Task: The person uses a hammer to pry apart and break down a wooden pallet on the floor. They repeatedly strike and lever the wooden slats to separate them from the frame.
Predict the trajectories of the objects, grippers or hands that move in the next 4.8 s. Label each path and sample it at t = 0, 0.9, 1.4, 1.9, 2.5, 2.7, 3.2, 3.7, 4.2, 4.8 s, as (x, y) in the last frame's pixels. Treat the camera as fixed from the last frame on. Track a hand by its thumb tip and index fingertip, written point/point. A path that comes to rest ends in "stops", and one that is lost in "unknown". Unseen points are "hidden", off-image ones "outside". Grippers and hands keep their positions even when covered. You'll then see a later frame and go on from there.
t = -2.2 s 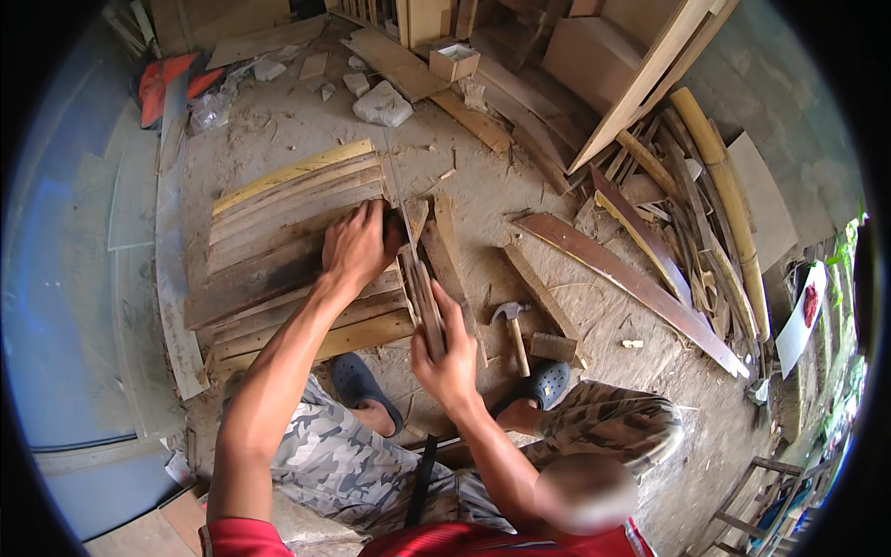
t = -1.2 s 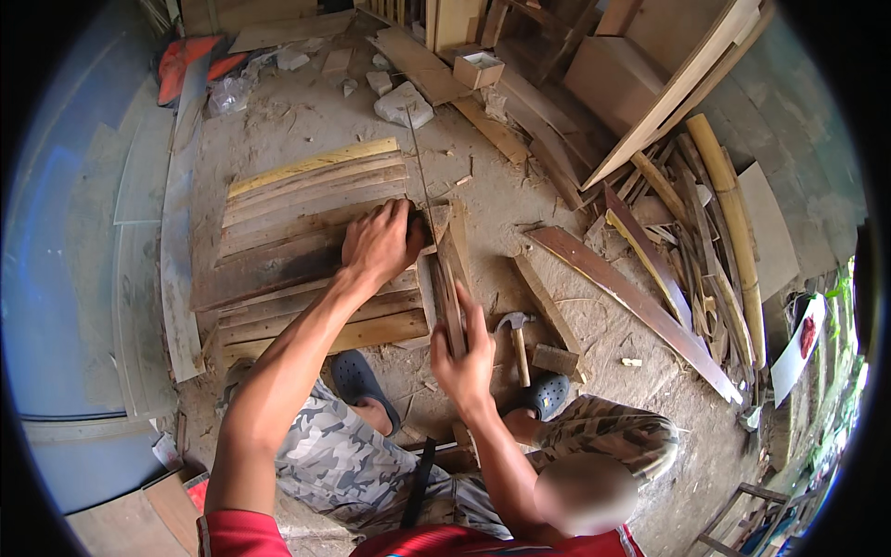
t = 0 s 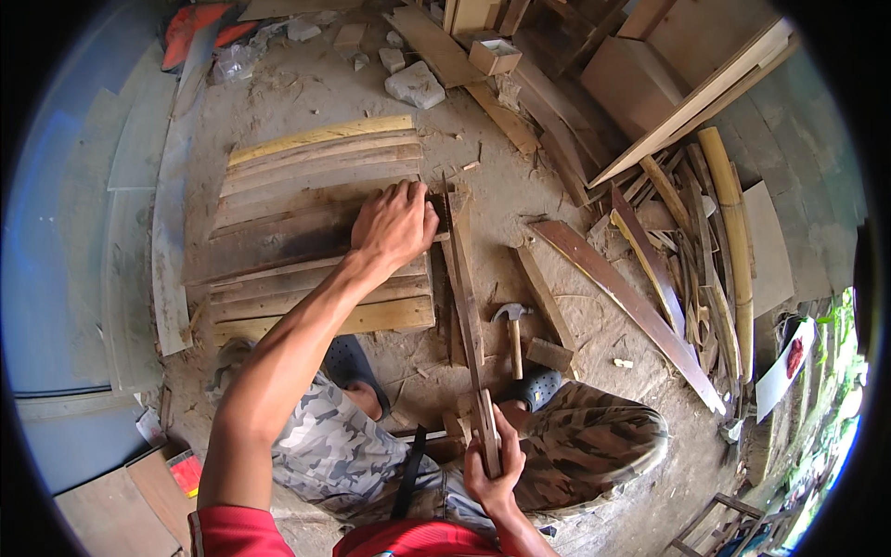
hand saw with wooden handle: (471, 341) (466, 294) (465, 305) (451, 251) (460, 284) (448, 286) (441, 235) (450, 217) (453, 204) (473, 292)
left hand: (420, 211)/(420, 185) (424, 214)/(423, 187) (426, 212)/(416, 188) (411, 212)/(414, 184) (419, 213)/(416, 190) (409, 211)/(401, 191) (404, 196)/(394, 185) (412, 201)/(403, 193) (405, 206)/(399, 190) (403, 203)/(394, 188)
right hand: (474, 445)/(497, 404) (466, 389)/(490, 346) (465, 402)/(489, 362) (455, 344)/(478, 297) (457, 393)/(483, 349) (452, 391)/(474, 345) (428, 324)/(455, 274) (432, 298)/(459, 260) (422, 287)/(452, 248) (442, 407)/(479, 350)

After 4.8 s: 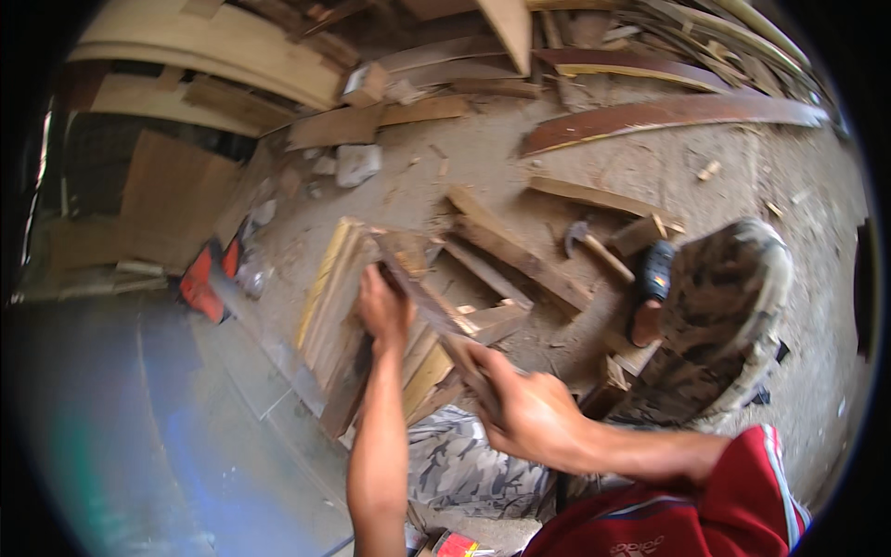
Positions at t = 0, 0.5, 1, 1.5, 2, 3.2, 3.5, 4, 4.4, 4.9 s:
hand saw with wooden handle: (434, 313) (439, 322) (452, 329) (460, 338) (465, 331) (395, 259) (489, 323) (473, 313) (472, 345) (478, 341)
left hand: (393, 272)/(380, 269) (392, 274)/(385, 275) (401, 267)/(389, 265) (416, 263)/(394, 254) (415, 261)/(392, 255) (421, 276)/(406, 251) (411, 263)/(398, 248) (410, 266)/(392, 253) (411, 274)/(393, 253) (416, 271)/(400, 249)
right hand: (488, 407)/(478, 347) (511, 406)/(497, 346) (524, 408)/(505, 357) (528, 402)/(504, 352) (521, 385)/(496, 343) (440, 302)/(428, 265) (551, 407)/(539, 357) (546, 390)/(524, 344) (540, 422)/(515, 374) (552, 432)/(534, 379)

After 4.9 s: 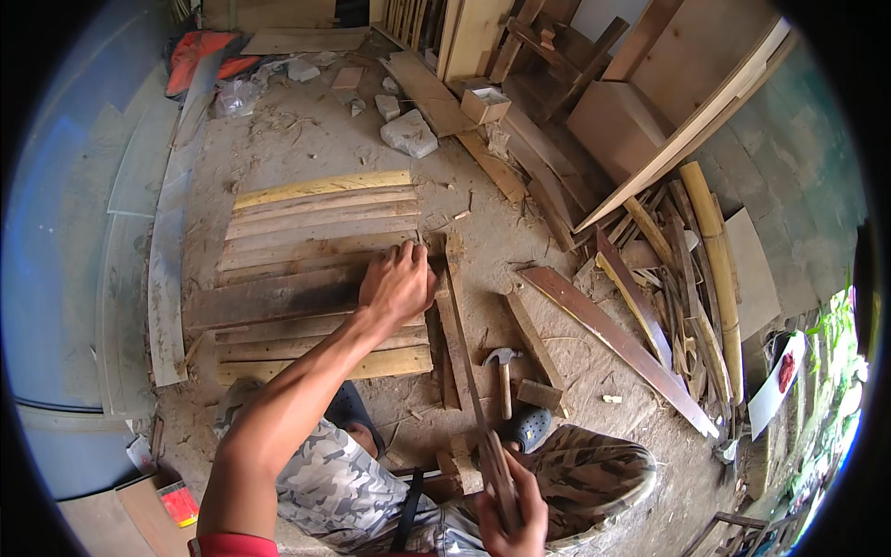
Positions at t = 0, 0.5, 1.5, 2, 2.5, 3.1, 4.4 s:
hand saw with wooden handle: (475, 390) (482, 401) (481, 391) (473, 363) (467, 329) (461, 274) (480, 388)
left hand: (415, 275)/(418, 246) (417, 277)/(418, 244) (422, 276)/(412, 238) (406, 266)/(400, 240) (413, 285)/(401, 248) (416, 270)/(403, 250) (419, 276)/(413, 241)
right hand: (484, 494)/(508, 449) (489, 502)/(512, 455) (496, 490)/(516, 440) (476, 463)/(494, 416) (450, 424)/(478, 376) (441, 340)/(463, 307) (495, 475)/(508, 425)

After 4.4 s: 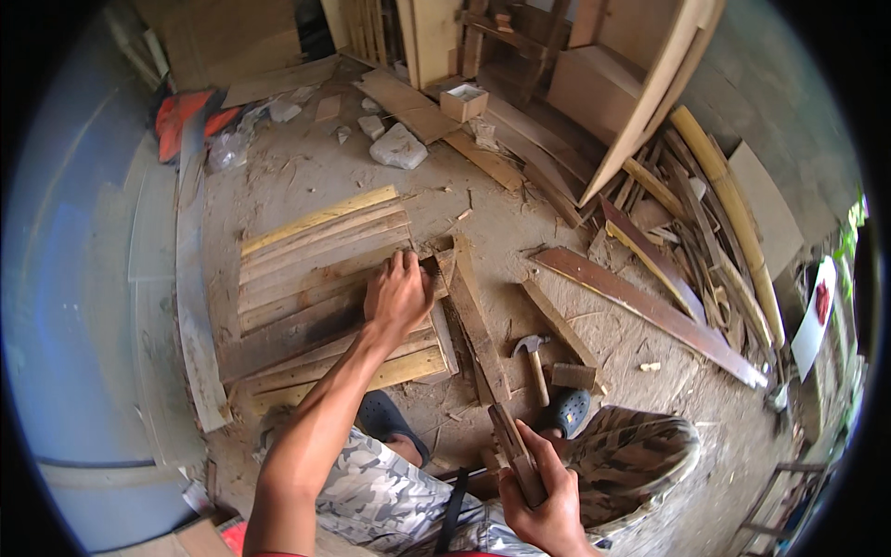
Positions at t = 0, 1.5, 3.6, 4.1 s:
hand saw with wooden handle: (483, 379) (495, 387) (459, 342) (457, 304)
left hand: (420, 283)/(409, 251) (435, 288)/(425, 260) (414, 299)/(407, 278) (418, 299)/(412, 275)
right hand: (512, 462)/(517, 411) (518, 473)/(529, 428) (471, 430)/(486, 384) (469, 390)/(485, 344)

